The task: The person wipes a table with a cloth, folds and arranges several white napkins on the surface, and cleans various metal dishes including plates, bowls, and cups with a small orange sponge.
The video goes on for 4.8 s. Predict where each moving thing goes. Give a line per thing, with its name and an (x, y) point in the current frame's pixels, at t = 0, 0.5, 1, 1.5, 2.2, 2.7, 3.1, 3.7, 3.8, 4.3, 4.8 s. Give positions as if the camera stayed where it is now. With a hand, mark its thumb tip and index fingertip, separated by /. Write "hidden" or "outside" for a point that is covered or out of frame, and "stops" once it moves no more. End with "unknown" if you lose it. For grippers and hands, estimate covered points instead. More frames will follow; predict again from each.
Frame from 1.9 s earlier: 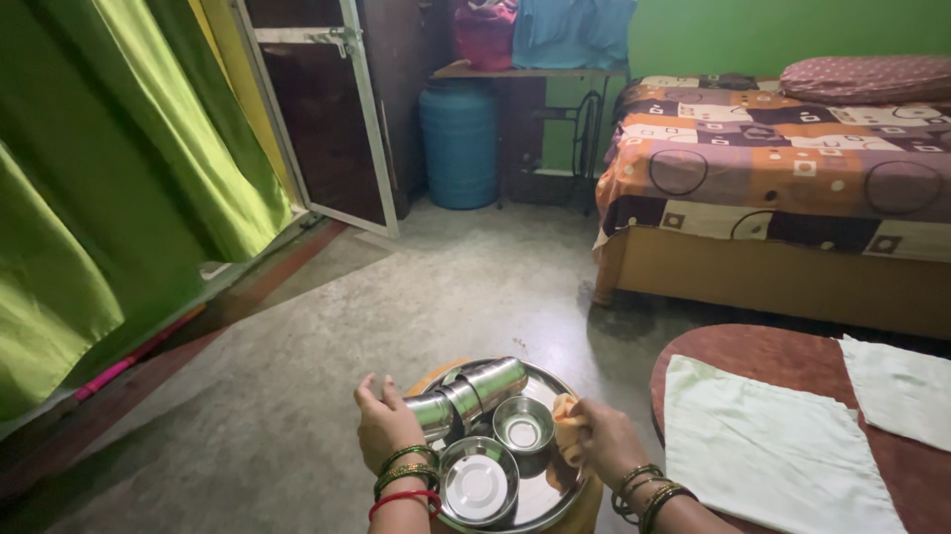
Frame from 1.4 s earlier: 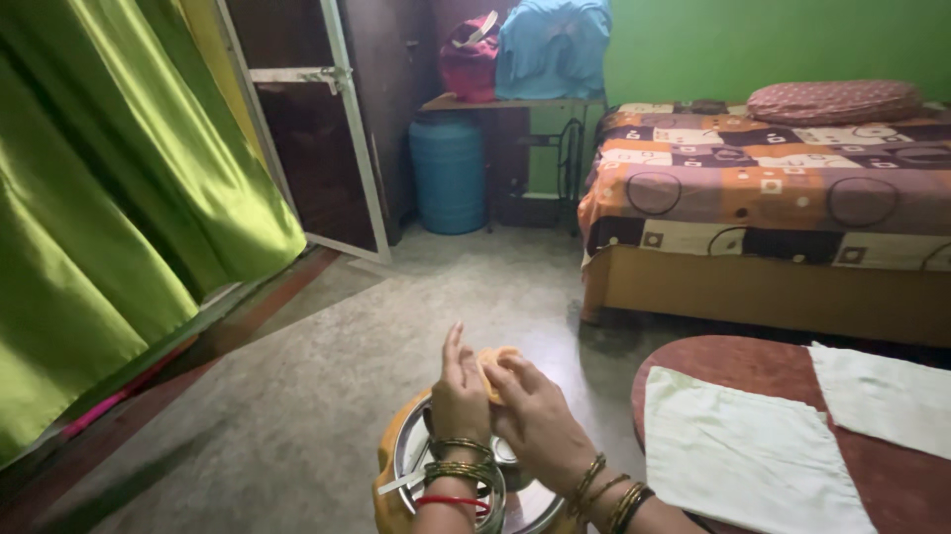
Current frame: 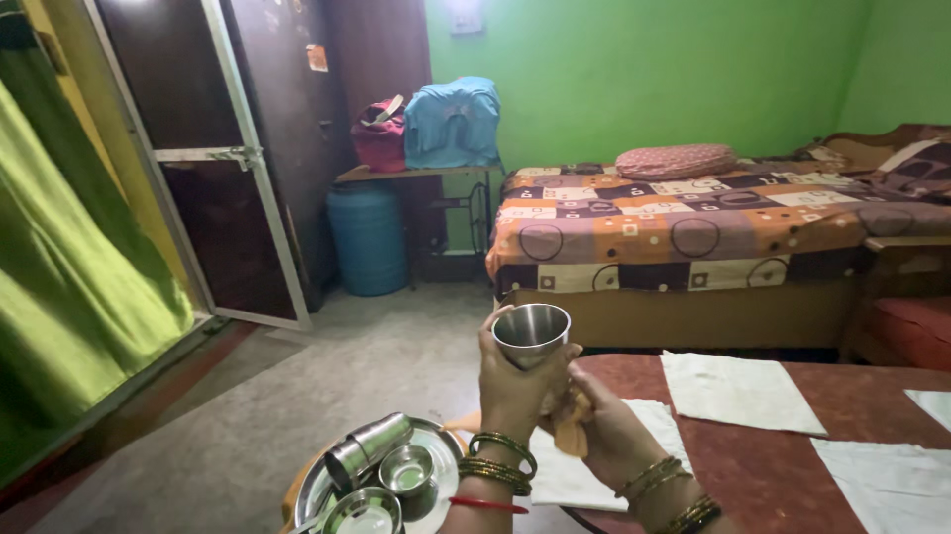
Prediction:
orange wiping cloth: (571, 423) (590, 423) (590, 438) (600, 440) (599, 440) (578, 403) (574, 425) (600, 456) (612, 454) (625, 451) (608, 436)
steel tumbler: (530, 341) (546, 352) (553, 350) (579, 367) (562, 377) (547, 419) (541, 431) (551, 430) (560, 429) (578, 435) (559, 437)
left hand: (575, 351)/(509, 312) (589, 363)/(531, 321) (588, 380)/(527, 335) (606, 401)/(554, 348) (586, 406)/(540, 353) (568, 462)/(523, 382) (550, 462)/(491, 392) (529, 396)/(524, 387) (521, 401)/(535, 387) (544, 405)/(557, 397) (540, 401)/(526, 413)
right hand: (575, 358)/(547, 372) (597, 391)/(565, 387) (596, 396)/(571, 401) (611, 395)/(583, 393) (605, 401)/(583, 400) (580, 415)/(574, 401) (570, 448)/(560, 430) (562, 501)/(535, 469) (552, 502)/(540, 441) (568, 496)/(549, 443) (567, 512)/(537, 441)

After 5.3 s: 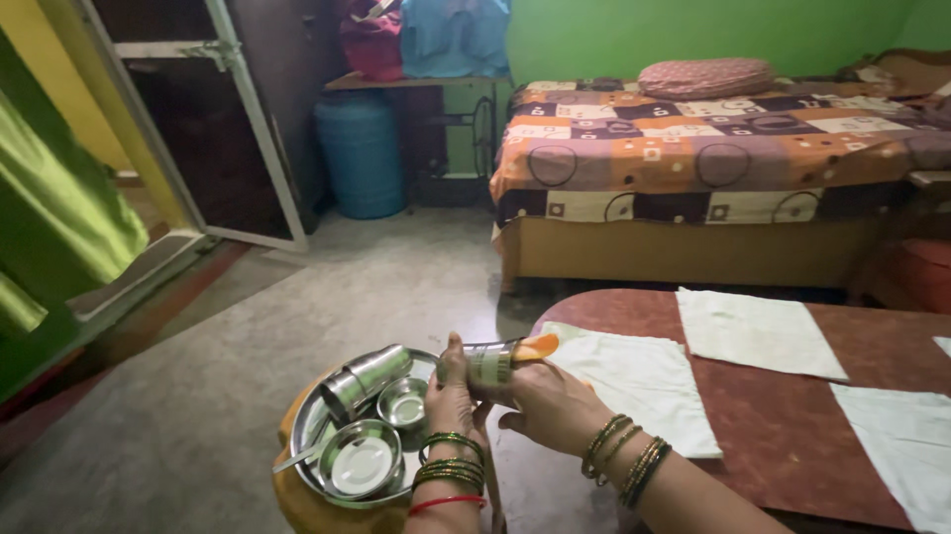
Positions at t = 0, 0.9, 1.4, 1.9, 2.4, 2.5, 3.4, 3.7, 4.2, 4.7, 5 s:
orange wiping cloth: (536, 347) (419, 420) (407, 435) (415, 433) stops
steel tumbler: (484, 368) (357, 390) (371, 391) (371, 384) (408, 360) (411, 358) (393, 370) stops
left hand: (451, 337)/(460, 347) (294, 401)/(333, 395) (318, 398)/(360, 386) (320, 394)/(358, 392) (305, 401)/(285, 409) (301, 410)/(267, 425) (301, 446)/(287, 455) (309, 454)/(294, 454) (300, 451)/(284, 445) (302, 455)/(288, 451) (317, 455)/(286, 452)
right hand: (505, 427)/(482, 391) (434, 397)/(439, 386) (419, 429)/(428, 418) (379, 397)/(394, 361) (399, 378)/(431, 343) (399, 377)/(425, 347) (395, 389)/(425, 353) (434, 379)/(446, 370) (423, 391)/(430, 392) (435, 388)/(442, 389) (466, 394)/(473, 387)

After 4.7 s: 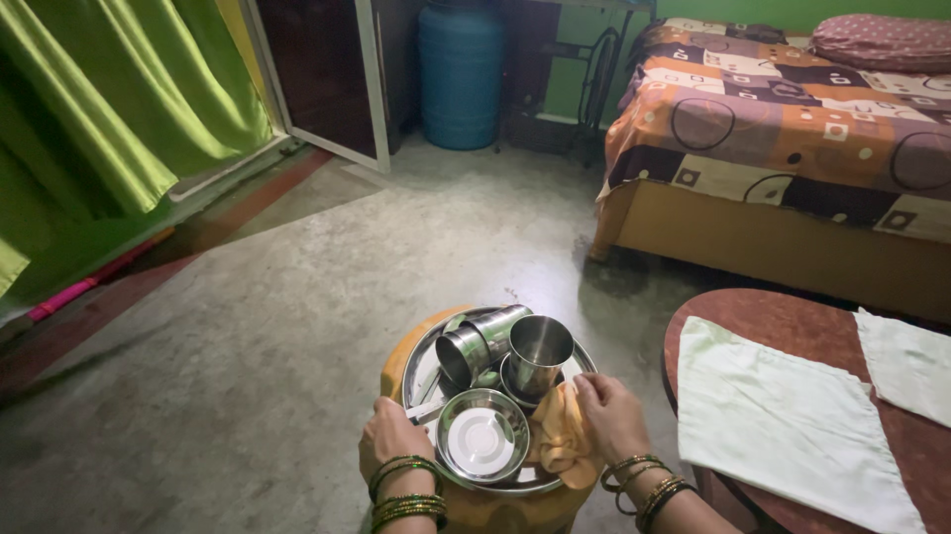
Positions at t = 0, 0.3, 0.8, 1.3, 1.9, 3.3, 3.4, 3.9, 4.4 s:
left hand: (418, 430)/(401, 421) (431, 431)/(396, 420) (430, 431)/(408, 434) (428, 432)/(410, 438) (430, 433)/(410, 430) (432, 417)/(421, 416) (427, 419)/(417, 417) (430, 427)/(396, 417) (426, 430)/(406, 421)
right hand: (578, 381)/(579, 381) (604, 392)/(610, 384) (598, 402)/(608, 401) (602, 402)/(605, 407) (598, 398)/(599, 404) (611, 385)/(621, 388) (615, 380)/(622, 382) (600, 397)/(608, 393) (595, 401)/(605, 394)

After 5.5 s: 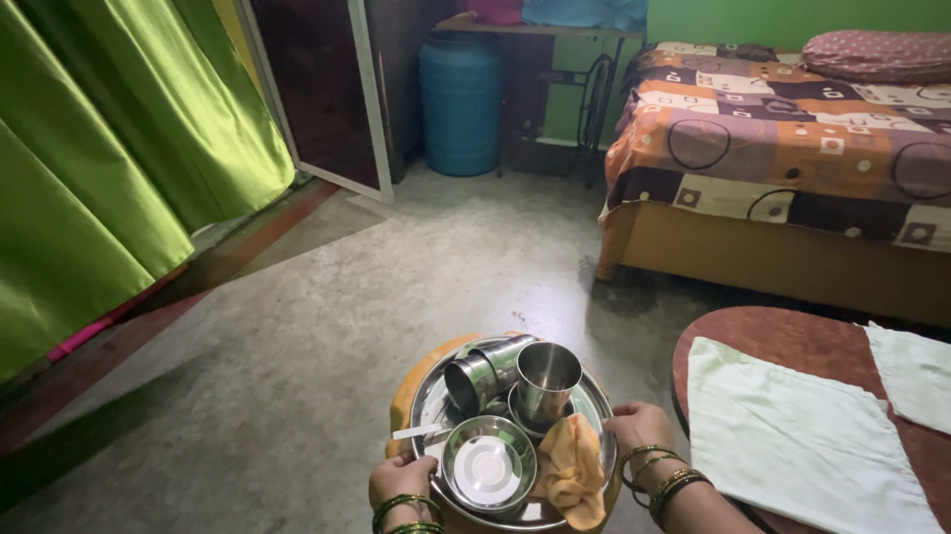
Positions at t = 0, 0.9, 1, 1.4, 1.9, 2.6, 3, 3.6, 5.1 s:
orange wiping cloth: (572, 470) (572, 470) (572, 470) (572, 470) (572, 470) (572, 470) (572, 470) (572, 470) (575, 442)
steel plate loaded with dishes: (511, 433) (501, 436) (501, 436) (491, 438) (473, 429) (488, 435) (488, 438) (495, 439) (519, 442)
steel plate with red sticker: hidden hidden hidden hidden (584, 431) (679, 339) (684, 315) (587, 315) (429, 334)
left hand: (433, 459)/(424, 451) (408, 442)/(395, 450) (410, 440)/(402, 449) (404, 440)/(400, 456) (382, 445)/(384, 466) (399, 452)/(404, 469) (397, 458)/(394, 460) (404, 452)/(375, 469) (330, 389)/(350, 364)
right hand: (604, 421)/(611, 417) (602, 430)/(606, 416) (601, 430)/(606, 418) (619, 421)/(625, 417) (630, 423)/(643, 428) (772, 352)/(780, 341) (779, 380)/(772, 371) (687, 351)/(675, 337) (610, 389)/(604, 382)

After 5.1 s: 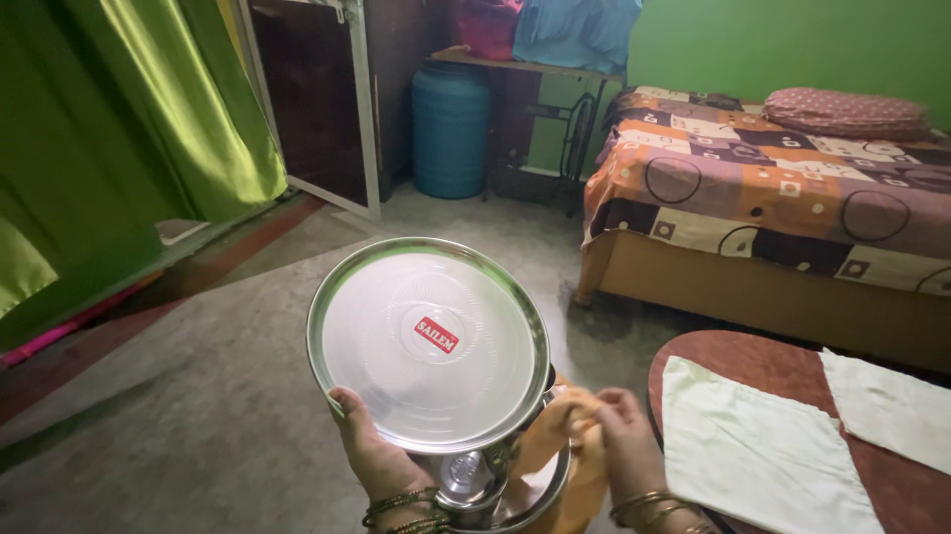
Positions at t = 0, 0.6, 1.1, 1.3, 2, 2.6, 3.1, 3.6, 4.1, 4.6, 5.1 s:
orange wiping cloth: (569, 452) (889, 391) outside outside hidden outside hidden outside outside hidden outside
steel plate with red sticker: (428, 344) (669, 376) outside outside outside outside outside outside outside outside outside
left hand: (330, 393)/(348, 371) (527, 393)/(543, 346) (900, 452)/(847, 357) (912, 402)/(917, 346) outside outside outside outside outside outside outside
right hand: (598, 406)/(593, 399) (705, 430)/(726, 361) outside outside outside outside outside outside outside outside outside

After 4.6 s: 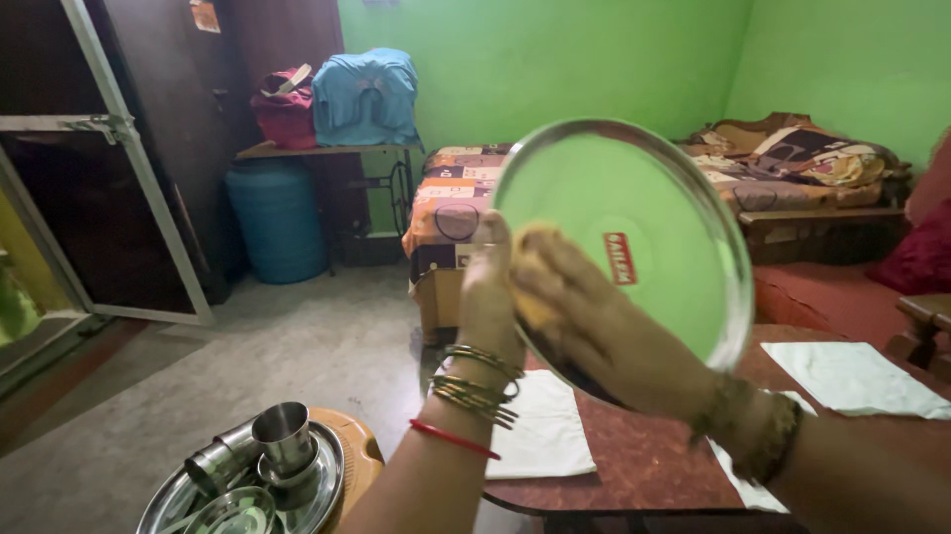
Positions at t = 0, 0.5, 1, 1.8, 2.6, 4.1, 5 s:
orange wiping cloth: (535, 270) (619, 181) (599, 287) (590, 339) (620, 344) (499, 419) (617, 281)
steel plate with red sticker: (620, 264) (629, 287) (575, 269) (585, 343) (570, 346) (529, 367) (558, 362)
left hand: (493, 216)/(519, 201) (516, 246)/(536, 224) (457, 229)/(488, 211) (463, 308)/(510, 294) (456, 325)/(488, 307) (422, 347)/(473, 335) (553, 350)/(524, 344)
right hand: (547, 331)/(522, 267) (609, 224)/(620, 164) (610, 339)/(596, 273) (606, 386)/(585, 332) (628, 382)/(613, 331) (505, 495)/(489, 420) (646, 281)/(633, 264)

